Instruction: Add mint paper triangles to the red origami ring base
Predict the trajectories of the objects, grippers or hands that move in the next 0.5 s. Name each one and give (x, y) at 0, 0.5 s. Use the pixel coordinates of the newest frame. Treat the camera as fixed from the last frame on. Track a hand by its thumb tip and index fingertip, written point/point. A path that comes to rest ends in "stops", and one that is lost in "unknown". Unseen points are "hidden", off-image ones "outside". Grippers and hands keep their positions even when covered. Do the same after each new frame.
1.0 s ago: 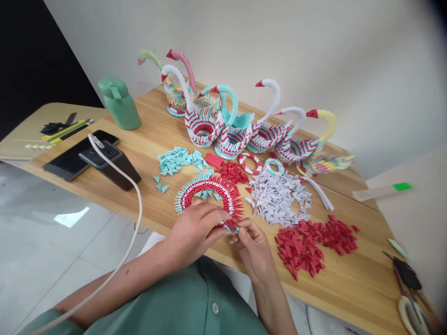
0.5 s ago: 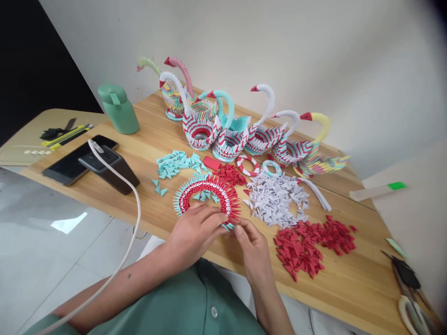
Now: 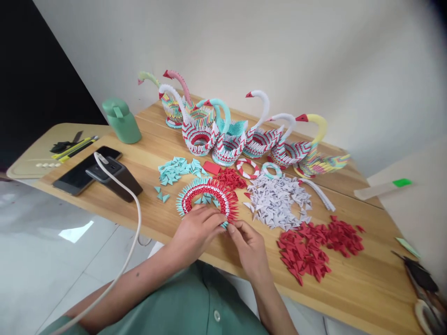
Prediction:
red, white and mint origami ring: (207, 206) (189, 199)
left hand: (225, 224)/(226, 222) (203, 219)/(206, 217)
right hand: (231, 225)/(228, 233) (215, 217)/(208, 211)

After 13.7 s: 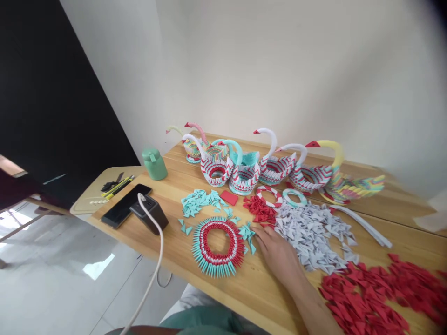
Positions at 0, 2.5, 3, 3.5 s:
right hand: (259, 236)/(251, 228) (279, 242)/(266, 236) (266, 244)/(252, 234) (218, 280)/(205, 256)

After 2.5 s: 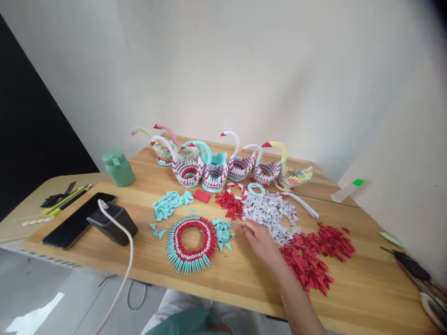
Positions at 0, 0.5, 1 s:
right hand: (245, 228)/(235, 225) (235, 231)/(222, 225) (193, 274)/(179, 254)

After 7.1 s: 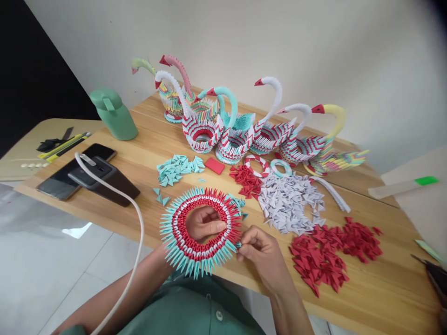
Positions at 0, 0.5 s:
right hand: (236, 244)/(243, 248) (244, 238)/(238, 234)

